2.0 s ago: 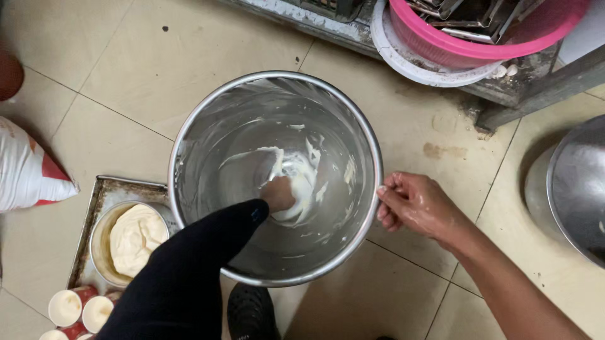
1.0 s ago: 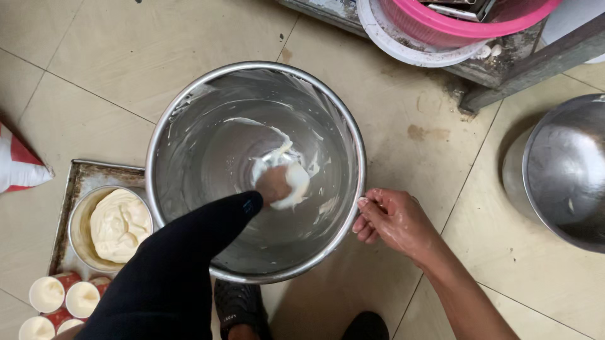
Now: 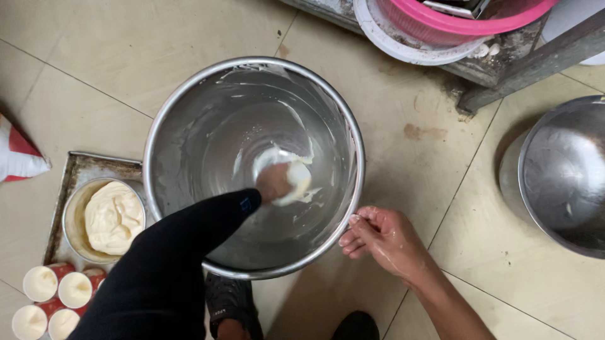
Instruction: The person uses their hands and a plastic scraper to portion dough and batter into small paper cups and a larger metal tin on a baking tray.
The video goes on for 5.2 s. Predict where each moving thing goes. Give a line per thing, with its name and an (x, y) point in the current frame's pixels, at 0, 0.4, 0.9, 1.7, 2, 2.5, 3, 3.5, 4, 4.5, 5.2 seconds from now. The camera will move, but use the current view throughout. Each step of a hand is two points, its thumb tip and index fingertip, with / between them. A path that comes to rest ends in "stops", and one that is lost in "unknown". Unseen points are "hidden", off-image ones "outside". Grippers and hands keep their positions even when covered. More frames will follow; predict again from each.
large steel mixer bowl: (253, 168) (267, 176) (261, 176) (265, 173) (260, 170) (264, 170) (261, 173) (273, 169) (265, 169) (274, 178) (253, 179)
white plastic scraper: (294, 182) (310, 223) (291, 175) (293, 166) (301, 191) (312, 207) (300, 186) (317, 217) (293, 172) (309, 229) (297, 196)
left hand: (286, 182)/(288, 168) (314, 225)/(320, 211) (288, 178)/(285, 166) (296, 168)/(297, 155) (298, 189)/(296, 175) (308, 206)/(309, 187) (299, 186)/(294, 175) (320, 221)/(327, 207) (289, 176)/(285, 165) (313, 234)/(319, 222) (298, 197)/(295, 182)
right hand: (357, 221)/(348, 229) (344, 252)/(335, 260) (362, 215)/(356, 229) (359, 230)/(352, 240) (358, 224)/(346, 228) (329, 257)/(317, 259) (359, 230)/(345, 234) (325, 268)/(310, 265) (354, 239)/(341, 242) (328, 272)/(315, 270) (345, 243)/(336, 248)

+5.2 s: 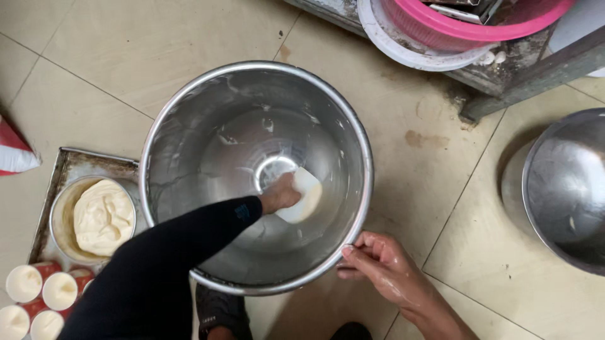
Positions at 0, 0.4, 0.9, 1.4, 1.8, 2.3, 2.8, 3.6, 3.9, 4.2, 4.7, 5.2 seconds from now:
large steel mixer bowl: (256, 177) (275, 183) (267, 177) (269, 182) (264, 189) (275, 184) (280, 173) (370, 159) stops
white plastic scraper: (300, 195) (314, 230) (285, 167) (320, 220) (291, 171) (337, 199) (255, 173) outside outside (19, 269) (34, 246) (88, 225)
left hand: (301, 197)/(298, 181) (318, 234)/(319, 216) (289, 165)/(287, 153) (326, 221)/(331, 210) (292, 173)/(297, 163) (343, 198)/(344, 187) (251, 177)/(257, 128) outside outside (4, 269)/(11, 257) (15, 252)/(10, 239) (11, 204)/(55, 207)
right hand: (349, 247)/(339, 251) (324, 287)/(311, 278) (362, 237)/(351, 238) (339, 270)/(325, 271) (371, 237)/(363, 242) (373, 235)/(364, 235) (375, 147)/(383, 140) (312, 139)/(331, 98) (28, 233)/(53, 193) (4, 239)/(7, 211) (47, 238)/(49, 228) (79, 218)/(87, 216)

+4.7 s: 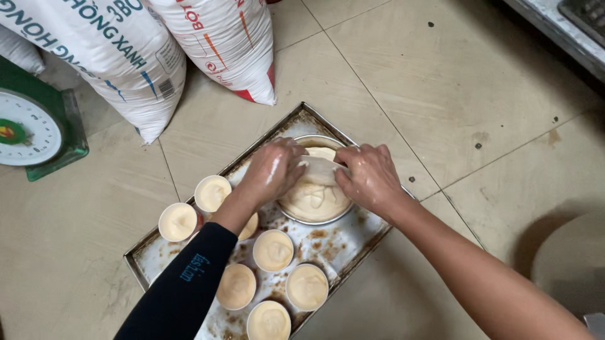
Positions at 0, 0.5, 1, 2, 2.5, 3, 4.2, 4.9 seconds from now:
white plastic scraper: (320, 171) (330, 177) (326, 158) outside outside hidden hidden hidden
round metal cake tin: (315, 182) (315, 182) (315, 182) (315, 182) (315, 182) (315, 182) (412, 217) (410, 270)
left hand: (306, 167)/(305, 155) (306, 129)/(324, 149) (291, 145)/(309, 152) outside outside (330, 112)/(368, 118) (380, 116)/(416, 125) (377, 174)/(410, 188)
right hand: (337, 171)/(338, 164) (334, 168)/(328, 169) (331, 148)/(327, 150) outside outside (450, 145)/(444, 153) (461, 231)/(494, 199) (458, 279)/(478, 245)

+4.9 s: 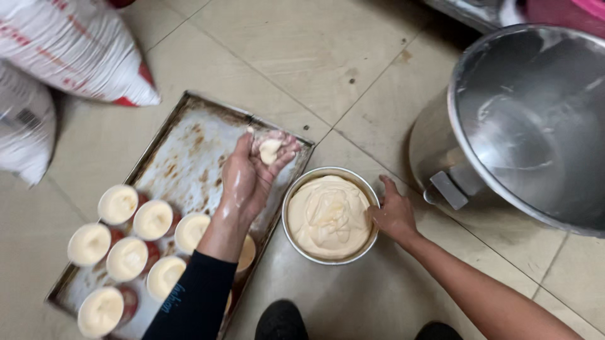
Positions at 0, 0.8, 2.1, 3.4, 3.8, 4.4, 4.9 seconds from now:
left hand: (246, 131)/(281, 135) (321, 215)/(319, 203) (359, 221)/(359, 200) (357, 224)/(357, 202) (353, 213)/(350, 193) (356, 234)/(358, 216) (353, 219)/(351, 198)
right hand: (371, 209)/(382, 174) (360, 198)/(382, 165) (374, 224)/(388, 179) (376, 226)/(399, 191) (380, 228)/(390, 191) (373, 239)/(388, 206) (371, 234)/(391, 203)

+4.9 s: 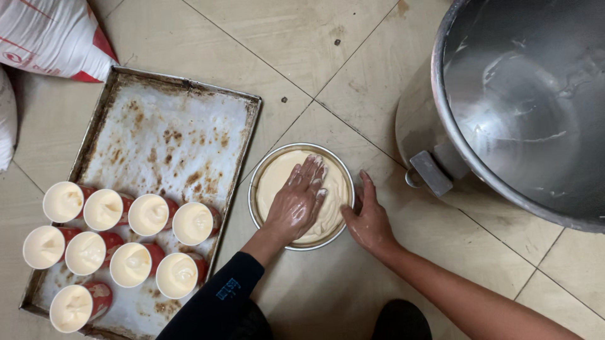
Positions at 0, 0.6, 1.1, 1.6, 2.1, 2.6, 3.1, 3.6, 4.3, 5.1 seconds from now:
left hand: (323, 194)/(322, 170) (331, 202)/(329, 179) (318, 194)/(317, 169) (330, 208)/(333, 184) (328, 189)/(323, 166) (325, 202)/(326, 176) (317, 189)/(312, 164) (332, 209)/(336, 185) (342, 205)/(343, 180) (324, 182)/(316, 161)
right hand: (344, 206)/(366, 172) (345, 199)/(362, 162) (341, 213)/(363, 174) (351, 191)/(363, 158) (346, 213)/(363, 172) (342, 211)/(363, 173) (347, 200)/(367, 164) (357, 189)/(374, 155) (353, 192)/(365, 150) (346, 214)/(362, 173)

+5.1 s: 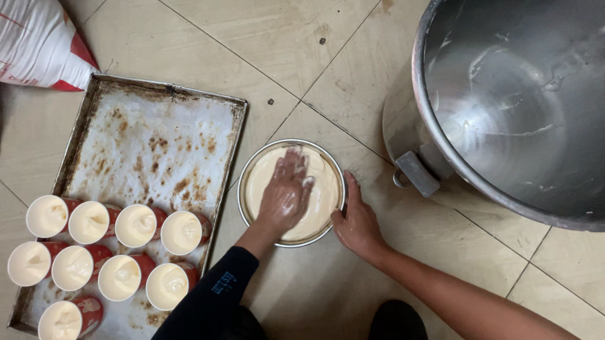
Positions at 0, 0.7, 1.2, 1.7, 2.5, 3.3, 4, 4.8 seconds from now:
round metal cake tin: (291, 193) (292, 196) (293, 201) (291, 198) (289, 196) (293, 197) (301, 194) (302, 185)
left hand: (312, 181)/(304, 159) (307, 188)/(300, 164) (316, 198)/(312, 177) (315, 196)/(311, 175) (327, 212)/(328, 187) (320, 192)/(319, 170) (315, 213)/(319, 196) (303, 205)/(301, 221)
right hand: (336, 212)/(351, 170) (337, 210)/(357, 175) (342, 203)/(362, 168) (336, 208)/(360, 166) (340, 200)/(357, 158) (341, 210)/(353, 170) (350, 182)/(363, 142) (352, 174)/(361, 132)

